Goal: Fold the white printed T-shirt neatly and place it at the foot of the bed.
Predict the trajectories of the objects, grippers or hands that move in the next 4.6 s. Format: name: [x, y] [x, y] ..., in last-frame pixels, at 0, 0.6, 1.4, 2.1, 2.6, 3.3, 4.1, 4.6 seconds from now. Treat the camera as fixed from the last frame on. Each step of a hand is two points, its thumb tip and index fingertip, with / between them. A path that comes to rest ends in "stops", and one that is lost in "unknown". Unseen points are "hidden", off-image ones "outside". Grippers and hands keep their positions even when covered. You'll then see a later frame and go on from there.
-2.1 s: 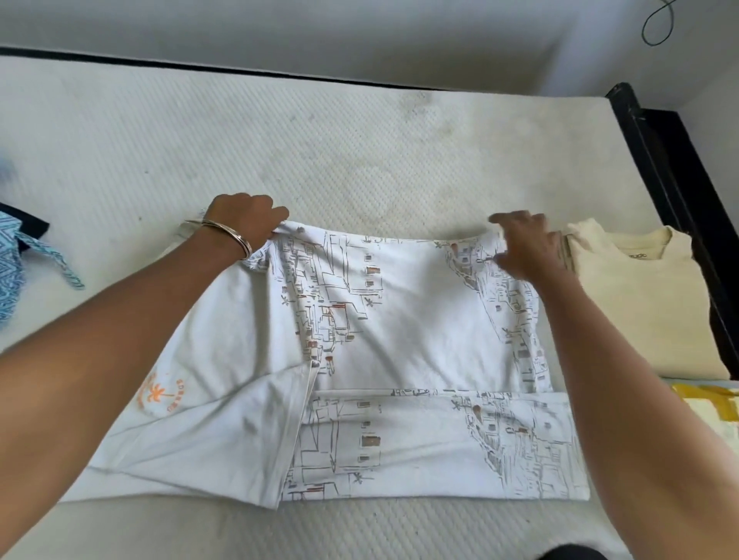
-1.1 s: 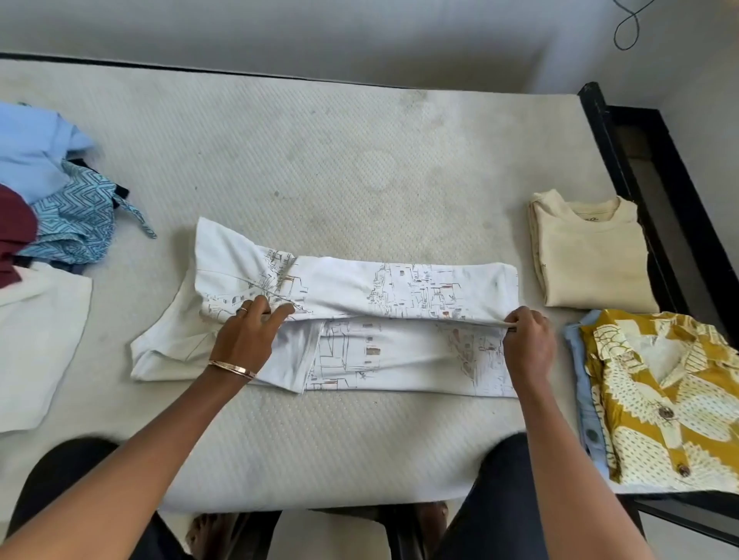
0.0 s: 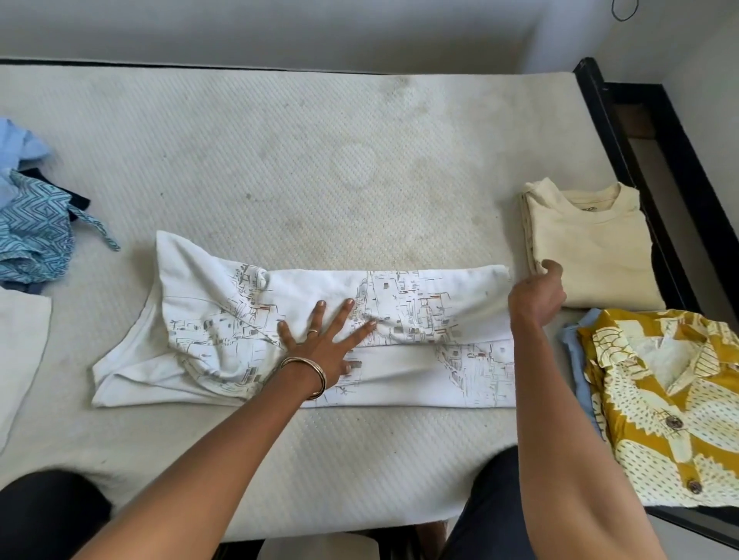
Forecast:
white printed T-shirt: [318, 333] [334, 344] [296, 350] [329, 343] [327, 339] [323, 343] [314, 333] [315, 342]
left hand: [349, 360]/[370, 317] [199, 335]/[177, 351] [165, 324]/[168, 343] [165, 293]/[173, 262] [164, 253]/[143, 243] [177, 301]/[166, 290] [112, 270]/[126, 256] [292, 365]/[301, 326]
right hand: [535, 283]/[546, 265] [344, 343]/[359, 316] [145, 411]/[199, 314] [309, 325]/[304, 309] [321, 308]/[337, 293] [290, 352]/[278, 348] [296, 271]/[300, 260] [350, 319]/[359, 289]

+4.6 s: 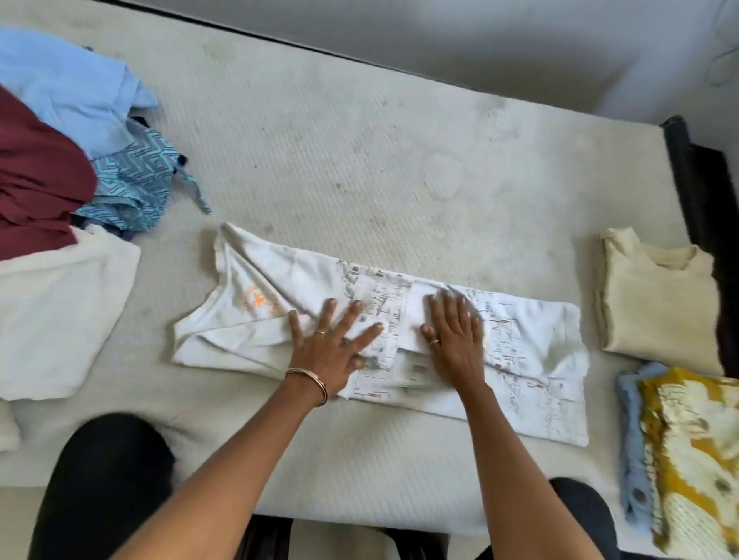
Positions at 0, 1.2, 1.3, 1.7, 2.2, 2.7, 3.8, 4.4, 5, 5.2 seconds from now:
white printed T-shirt: [387, 341] [425, 356] [431, 359] [379, 345] [370, 339] [347, 351] [250, 305] [272, 345] [393, 394] [392, 393]
left hand: [363, 359]/[379, 324] [492, 380]/[496, 364] [499, 338]/[499, 347] [445, 334]/[437, 311] [415, 354]/[421, 306] [428, 311]/[410, 309] [222, 311]/[199, 311] [271, 208]/[289, 199] [342, 375]/[300, 353] [345, 362]/[321, 361]
right hand: [425, 326]/[434, 298] [561, 354]/[576, 348] [508, 358]/[510, 341] [517, 373]/[503, 362] [464, 353]/[482, 364] [437, 375]/[424, 364] [241, 388]/[264, 312] [328, 291]/[314, 269] [446, 371]/[450, 381] [430, 373]/[440, 379]

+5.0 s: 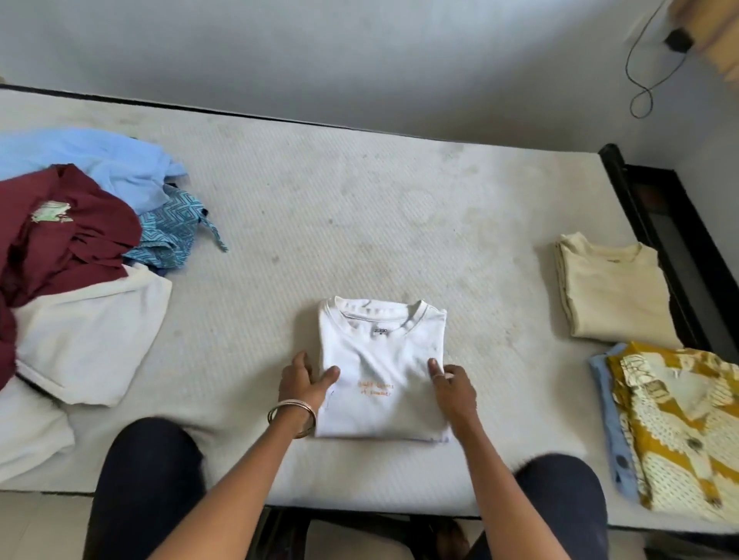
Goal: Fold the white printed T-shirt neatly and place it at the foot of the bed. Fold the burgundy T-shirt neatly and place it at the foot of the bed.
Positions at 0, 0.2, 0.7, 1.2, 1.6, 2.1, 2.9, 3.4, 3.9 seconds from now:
white printed T-shirt: [382, 372] [380, 372] [426, 371] [664, 282] [618, 294] [627, 291] [632, 295] stops
burgundy T-shirt: [58, 237] [58, 237] [58, 237] [58, 237] [58, 237] [58, 237] [58, 237] [58, 237] outside
left hand: [342, 370]/[306, 360] [344, 362]/[324, 366] [397, 346]/[392, 338] [611, 267]/[601, 243] [585, 315]/[560, 283] [585, 301]/[599, 254] [450, 337]/[457, 325] [124, 309]/[138, 299] outside
right hand: [431, 362]/[438, 374] [418, 365]/[430, 373] [480, 347]/[474, 339] [725, 269]/[715, 265] [661, 322]/[680, 313] [652, 298]/[672, 278] [508, 320]/[500, 301] [236, 315]/[234, 299] [131, 306]/[123, 299]

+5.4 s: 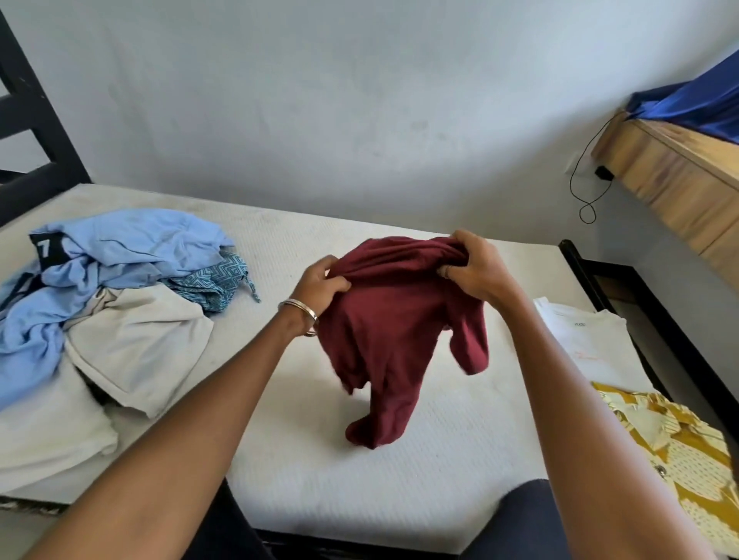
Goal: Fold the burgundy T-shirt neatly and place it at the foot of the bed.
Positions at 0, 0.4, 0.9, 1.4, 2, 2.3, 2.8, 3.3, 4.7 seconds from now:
burgundy T-shirt: [398, 318] [364, 345] [356, 357] [363, 355] [405, 346] [393, 287] [381, 422] [397, 198] [377, 348]
left hand: [357, 286]/[355, 275] [302, 331]/[303, 326] [312, 376]/[307, 350] [318, 392]/[321, 393] [331, 319]/[343, 301] [327, 248]/[346, 226] [297, 394]/[290, 394] [324, 140]/[333, 123] [297, 348]/[300, 340]
right hand: [446, 270]/[444, 253] [460, 301]/[455, 301] [382, 372]/[381, 361] [309, 372]/[318, 377] [399, 322]/[401, 318] [468, 286]/[455, 271] [473, 376]/[472, 385] [518, 216]/[504, 185] [488, 397]/[484, 390]

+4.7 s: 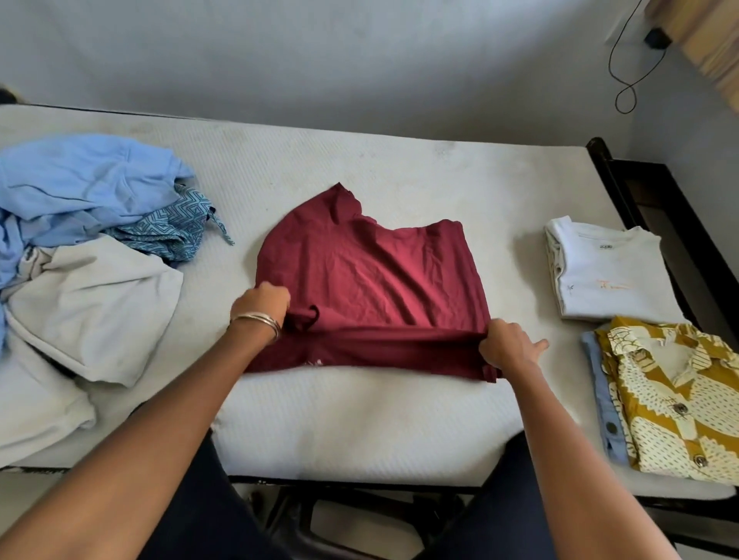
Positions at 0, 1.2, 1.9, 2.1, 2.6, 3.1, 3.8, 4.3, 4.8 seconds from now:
left hand: [275, 304]/[279, 293] [269, 334]/[259, 333] [258, 359]/[222, 368] [260, 348]/[226, 330] [249, 325]/[244, 323] [242, 331]/[236, 329] [250, 327]/[250, 336] [261, 350]/[256, 338] [257, 334]/[255, 341]
right hand: [497, 344]/[492, 335] [457, 351]/[492, 363] [492, 356]/[497, 334] [451, 314]/[451, 309] [339, 295]/[335, 286] [307, 302]/[320, 283] [350, 306]/[362, 314] [372, 309]/[372, 303] [346, 346]/[364, 333]

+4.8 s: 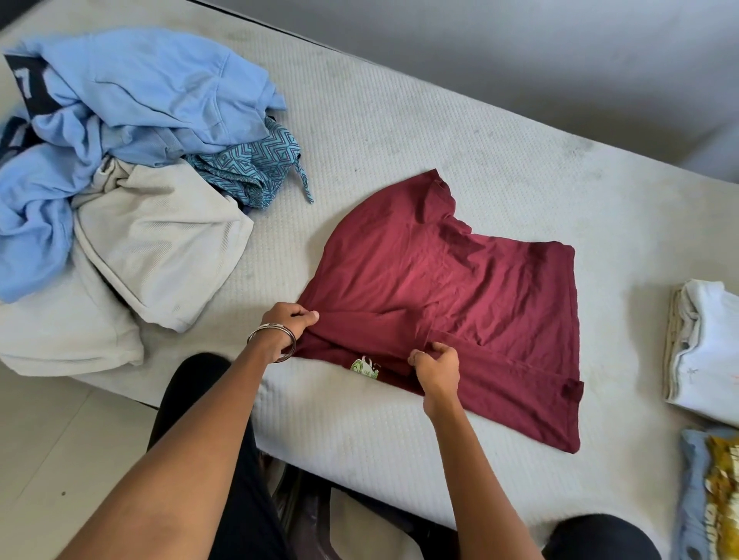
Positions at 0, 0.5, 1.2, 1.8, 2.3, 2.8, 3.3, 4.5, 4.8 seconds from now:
burgundy T-shirt: [445, 309] [437, 306] [438, 305] [436, 305] [438, 318] [433, 315] [439, 325] [440, 337] [440, 337]
left hand: [319, 316]/[314, 321] [357, 386]/[380, 363] [369, 351]/[428, 355] [385, 344]/[426, 297] [435, 225]/[470, 211] [404, 196]/[393, 187] [401, 229]/[419, 211] [341, 306]/[325, 308] [341, 295]/[338, 303]
right hand: [411, 359]/[433, 349] [396, 347]/[389, 321] [540, 358]/[563, 367] [539, 376]/[556, 370] [511, 263]/[511, 228] [564, 259]/[582, 259] [593, 306]/[589, 297] [376, 384]/[367, 333] [343, 383]/[370, 320]

